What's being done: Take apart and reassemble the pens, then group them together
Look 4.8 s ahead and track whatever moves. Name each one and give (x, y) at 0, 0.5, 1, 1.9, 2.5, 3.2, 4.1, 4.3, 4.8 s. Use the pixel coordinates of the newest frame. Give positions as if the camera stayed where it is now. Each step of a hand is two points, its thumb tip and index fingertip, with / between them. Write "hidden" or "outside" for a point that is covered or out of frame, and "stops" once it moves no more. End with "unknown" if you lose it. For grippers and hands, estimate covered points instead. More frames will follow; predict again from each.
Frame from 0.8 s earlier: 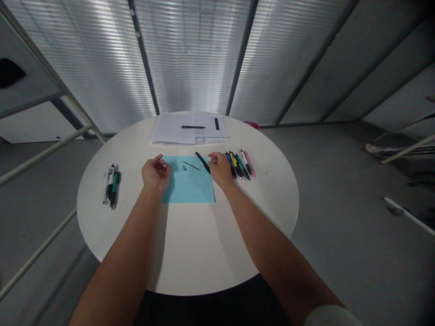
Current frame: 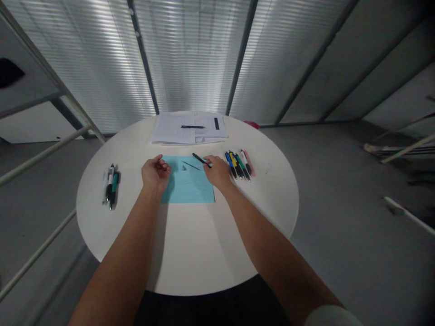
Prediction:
black pen barrel: (202, 160) (213, 149) (203, 165) (204, 162) (201, 163) (201, 166) (199, 167) stops
thin ink refill: (191, 166) (191, 166) (191, 166) (190, 155) (174, 155) (171, 158) (180, 160) (179, 159) (172, 157)
left hand: (159, 160)/(159, 156) (159, 160)/(159, 157) (160, 160)/(159, 156) (167, 158)/(169, 157) (175, 153)/(177, 156) (171, 154)/(172, 155) (191, 164)/(188, 167) (191, 162)/(188, 166) (183, 155)/(182, 160)
right hand: (206, 165)/(203, 159) (213, 155)/(214, 145) (206, 167)/(202, 166) (204, 162)/(201, 161) (194, 164)/(195, 157) (204, 168)/(198, 164) (196, 165)/(192, 164) (196, 167)/(191, 163) (192, 166)/(188, 159)

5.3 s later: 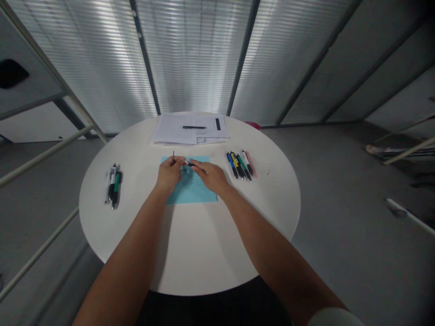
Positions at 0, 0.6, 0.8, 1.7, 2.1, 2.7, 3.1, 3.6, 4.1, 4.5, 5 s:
black pen barrel: (198, 168) (199, 167) (199, 166) (199, 167) (199, 166) (203, 159) (200, 167) (195, 177) stops
left hand: (185, 158)/(184, 163) (189, 160)/(187, 163) (190, 160)/(189, 165) (173, 151)/(182, 158) (189, 158)/(191, 164) (188, 164)/(190, 162) (186, 166)/(188, 163) (185, 165)/(187, 162) (183, 164)/(185, 161) (177, 161)/(178, 158) (177, 161)/(177, 158)
right hand: (193, 168)/(190, 160) (194, 166)/(191, 159) (194, 166)/(190, 160) (193, 167)/(190, 162) (194, 166)/(192, 162) (201, 161)/(201, 159) (199, 169)/(193, 165) (195, 178)/(187, 173) (194, 181)/(184, 176) (195, 181)/(184, 175) (195, 179)/(185, 173)

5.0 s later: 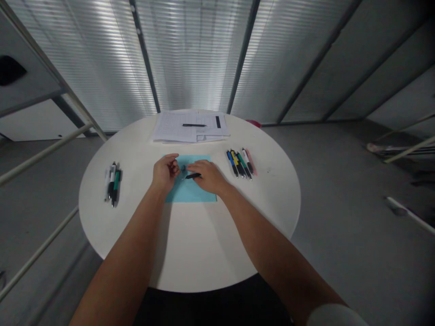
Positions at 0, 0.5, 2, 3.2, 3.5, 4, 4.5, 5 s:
black pen barrel: (195, 176) (194, 178) (200, 168) (198, 164) stops
left hand: (176, 159)/(177, 156) (176, 159)/(177, 156) (193, 164)/(192, 167) (182, 158)/(182, 156) (182, 159)/(182, 158) (183, 159)/(183, 158) stops
right hand: (195, 177)/(185, 171) (194, 178)/(185, 174) (197, 166)/(193, 163) (192, 164)/(193, 156) (195, 160)/(196, 165) (193, 164)/(195, 166) (193, 164)/(193, 162) (195, 165)/(191, 158)

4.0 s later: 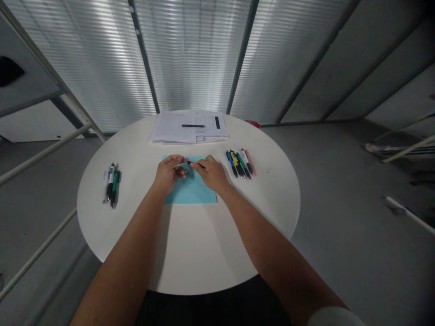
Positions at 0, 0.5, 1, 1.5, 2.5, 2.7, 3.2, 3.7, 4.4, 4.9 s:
right hand: (192, 165)/(194, 166) (193, 164)/(193, 163) (194, 165)/(190, 158) (201, 166)/(191, 155) (202, 167)/(190, 156) (201, 167)/(189, 157) (200, 167)/(189, 159) (196, 166)/(190, 158) stops

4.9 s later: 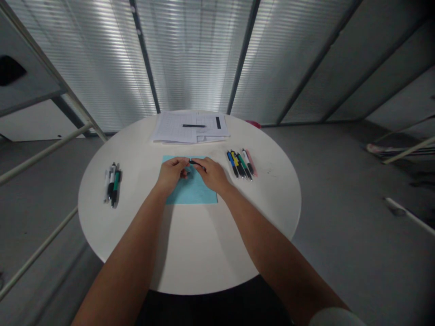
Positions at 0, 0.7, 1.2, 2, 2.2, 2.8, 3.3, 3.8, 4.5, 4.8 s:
small metal pen tip: hidden hidden (184, 168) (175, 160) (174, 160) (184, 159) (185, 161) (187, 161) hidden hidden
left hand: (189, 160)/(189, 164) (189, 161)/(188, 161) (187, 170)/(188, 168) (182, 158)/(181, 159) (182, 157)/(181, 159) (184, 157)/(184, 160) (186, 158)/(186, 160) (189, 161)/(186, 159) (191, 162)/(189, 164) (192, 162)/(190, 164)

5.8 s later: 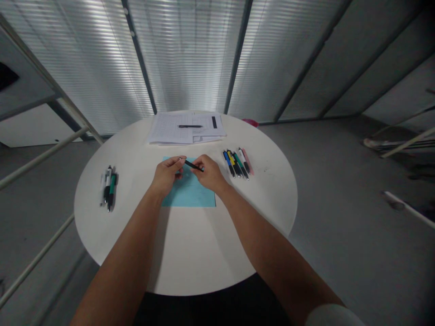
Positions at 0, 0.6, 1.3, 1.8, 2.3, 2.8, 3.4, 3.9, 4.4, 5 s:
black pen barrel: (194, 166) (194, 165) (193, 166) (192, 165) (190, 163) (190, 163) (202, 155) (207, 158) stops
small metal pen tip: (184, 160) (182, 159) (181, 159) (179, 159) (178, 158) (176, 158) (183, 160) (189, 164) (191, 166) (190, 167)
left hand: (185, 161)/(186, 159) (183, 160)/(184, 158) (183, 159)/(183, 158) (181, 159)/(181, 158) (180, 158)/(179, 157) (178, 158)/(177, 157) (187, 162)/(185, 160) (174, 163)/(174, 157) (170, 163)/(171, 156) (170, 163)/(171, 156)
right hand: (192, 168)/(192, 166) (192, 166)/(191, 166) (190, 167)/(192, 164) (191, 166)/(192, 166) (193, 164)/(192, 167) (192, 166)/(191, 165) (223, 144)/(206, 149) (230, 146)/(214, 156) (232, 144)/(214, 157) (228, 145)/(216, 159)

